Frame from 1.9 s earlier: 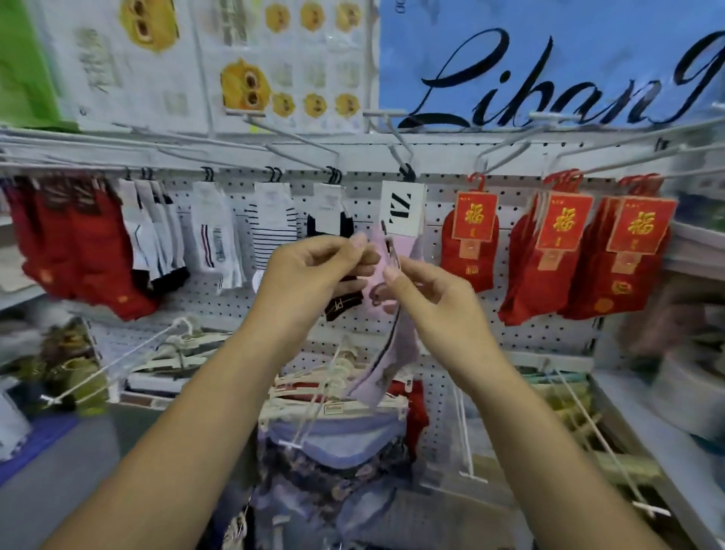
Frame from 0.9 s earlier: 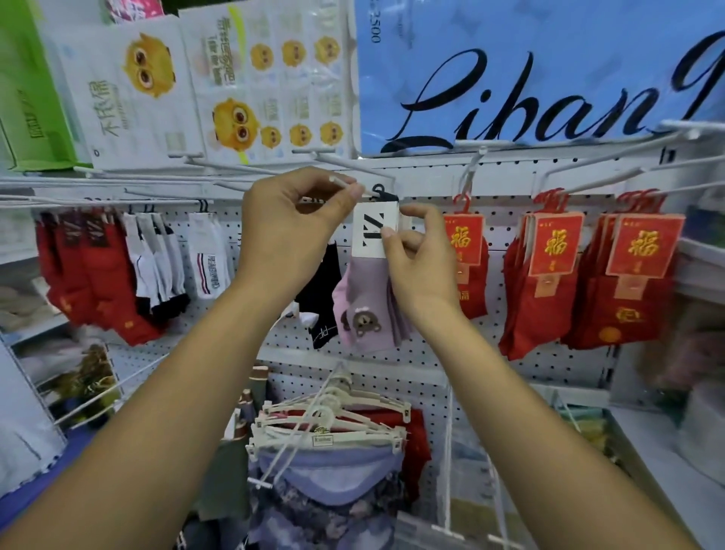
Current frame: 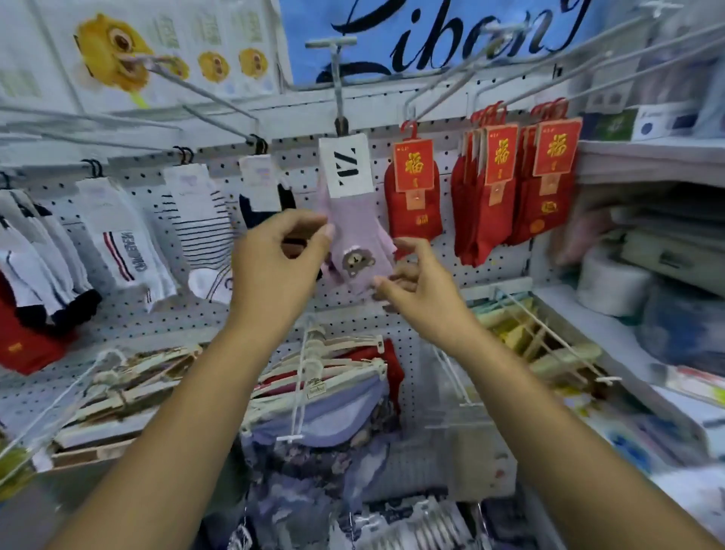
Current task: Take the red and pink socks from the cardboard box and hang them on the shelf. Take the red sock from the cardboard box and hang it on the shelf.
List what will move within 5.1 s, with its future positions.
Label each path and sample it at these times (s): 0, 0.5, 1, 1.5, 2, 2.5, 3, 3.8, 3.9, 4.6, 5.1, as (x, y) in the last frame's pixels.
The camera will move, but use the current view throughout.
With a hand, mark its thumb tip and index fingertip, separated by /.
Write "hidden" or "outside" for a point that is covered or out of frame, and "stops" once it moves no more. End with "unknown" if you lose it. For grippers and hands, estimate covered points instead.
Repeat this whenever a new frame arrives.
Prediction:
left hand: (329, 228)/(332, 219) (547, 527)/(542, 479) outside outside outside outside outside outside outside outside outside
right hand: (373, 280)/(389, 245) outside/(634, 515) outside outside outside outside outside outside outside outside outside

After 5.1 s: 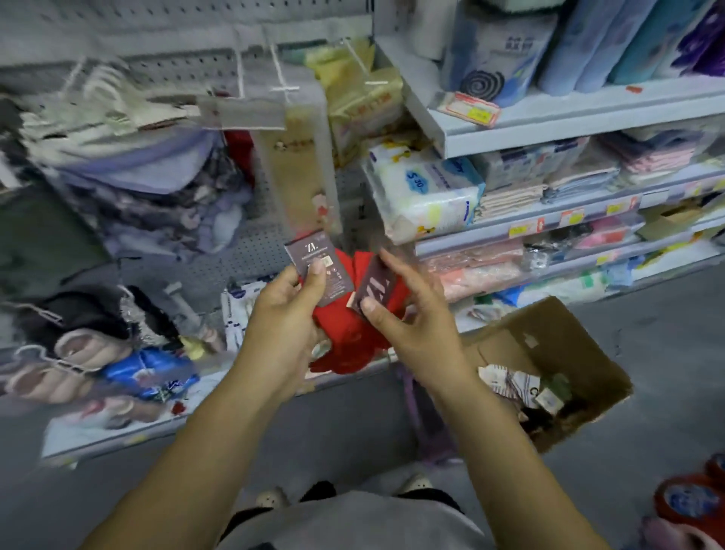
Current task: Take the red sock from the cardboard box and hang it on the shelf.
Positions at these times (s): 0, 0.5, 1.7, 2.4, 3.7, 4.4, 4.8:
red socks with brown tag: (379, 297) (137, 322) (128, 135) (61, 20) outside outside outside
red socks with brown tag: (338, 312) (102, 318) outside outside outside hidden hidden
left hand: (321, 264)/(339, 259) (30, 253)/(64, 245) outside outside unknown
right hand: (363, 302)/(379, 254) (89, 297)/(136, 277) outside/(67, 5) outside outside outside outside

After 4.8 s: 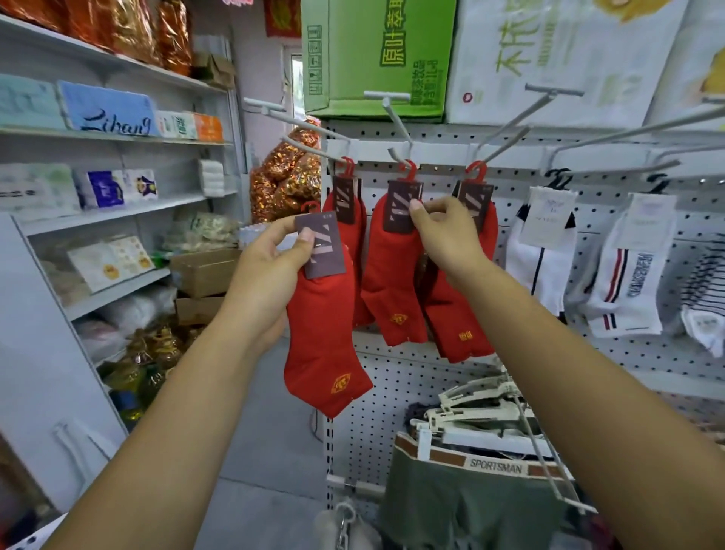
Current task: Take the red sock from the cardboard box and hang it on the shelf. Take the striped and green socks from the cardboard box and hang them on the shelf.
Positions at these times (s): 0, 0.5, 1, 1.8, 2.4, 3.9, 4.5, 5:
red socks with brown tag: (393, 263) (414, 250) (414, 250) (414, 250) (414, 250) hidden hidden hidden
red socks with brown tag: (323, 318) (374, 311) (406, 283) (391, 269) (376, 267) stops
left hand: (309, 231)/(321, 220) (374, 231)/(385, 231) (404, 176)/(396, 161) (391, 186)/(388, 162) outside unknown
right hand: (413, 199)/(419, 212) (396, 251)/(398, 244) (421, 204)/(422, 201) (425, 238)/(432, 241) outside unknown

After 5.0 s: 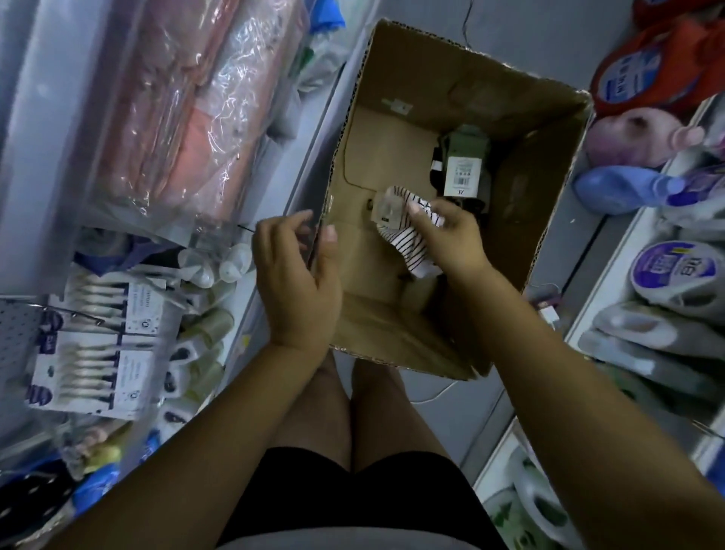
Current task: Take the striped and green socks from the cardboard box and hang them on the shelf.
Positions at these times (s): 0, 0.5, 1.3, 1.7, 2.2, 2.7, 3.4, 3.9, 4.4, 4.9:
striped white socks: (408, 230) (396, 254) (380, 239) (387, 273) (363, 419) outside hidden hidden hidden hidden
green bear socks: (464, 162) (464, 162) (454, 171) (451, 260) (507, 377) outside outside hidden hidden hidden
left hand: (325, 231)/(316, 223) (378, 226)/(391, 233) (364, 229)/(372, 232) (367, 247)/(379, 258) (359, 353)/(367, 336) outside unknown
right hand: (415, 207)/(410, 215) (429, 254)/(422, 254) (434, 187)/(435, 197) (468, 262)/(470, 250) (550, 372)/(520, 371) outside unknown

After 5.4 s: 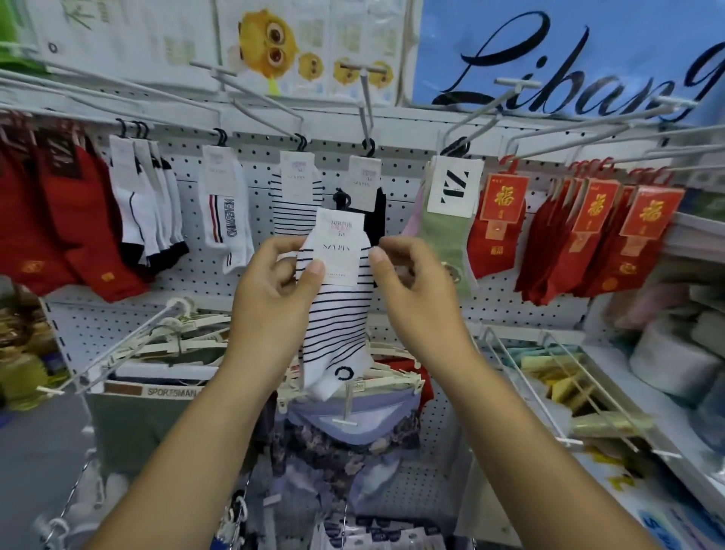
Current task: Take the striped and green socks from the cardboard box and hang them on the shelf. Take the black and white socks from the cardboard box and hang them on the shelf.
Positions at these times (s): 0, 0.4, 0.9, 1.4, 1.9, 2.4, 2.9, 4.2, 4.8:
striped white socks: (336, 304) (307, 265) (296, 221) (299, 221) (295, 215) stops
left hand: (317, 258)/(311, 243) (275, 179)/(263, 183) (273, 124)/(265, 123) (265, 130)/(268, 124) (263, 284)/(271, 268) outside outside outside outside
right hand: (374, 251)/(379, 239) (320, 199)/(326, 195) (302, 164)/(310, 157) (302, 175)/(311, 179) (321, 303)/(338, 289) outside unknown

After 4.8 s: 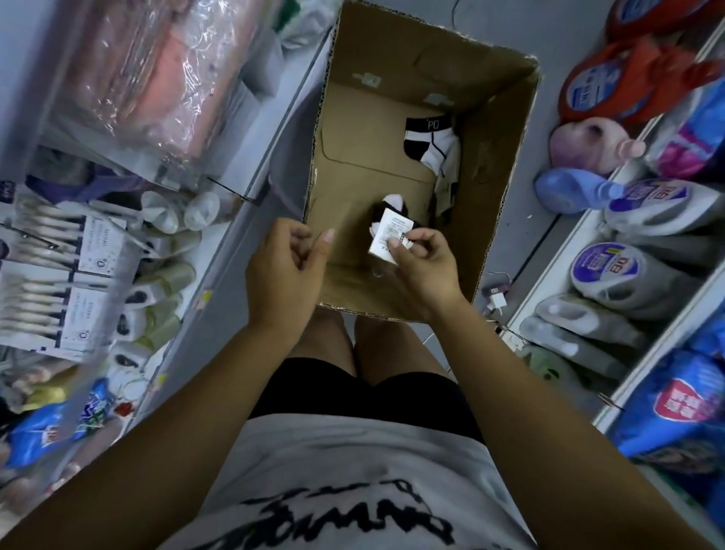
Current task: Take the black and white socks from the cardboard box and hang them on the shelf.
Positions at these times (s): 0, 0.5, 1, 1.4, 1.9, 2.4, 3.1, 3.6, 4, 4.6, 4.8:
black socks with white heel: (391, 230) (357, 180) (347, 170) (348, 178) (369, 219) (426, 424) hidden hidden hidden hidden hidden
white socks with black trim: (436, 153) (436, 153) (436, 153) (412, 198) (431, 212) (491, 323) outside hidden hidden hidden hidden
left hand: (332, 232)/(312, 241) (352, 209)/(358, 214) (342, 195)/(350, 204) (339, 200)/(348, 205) (345, 224)/(355, 218) (439, 468)/(432, 427) unknown
right hand: (392, 247)/(408, 240) (403, 218)/(417, 210) (408, 189)/(432, 177) (419, 217)/(428, 206) (460, 243)/(517, 206) (620, 393)/(576, 404) unknown

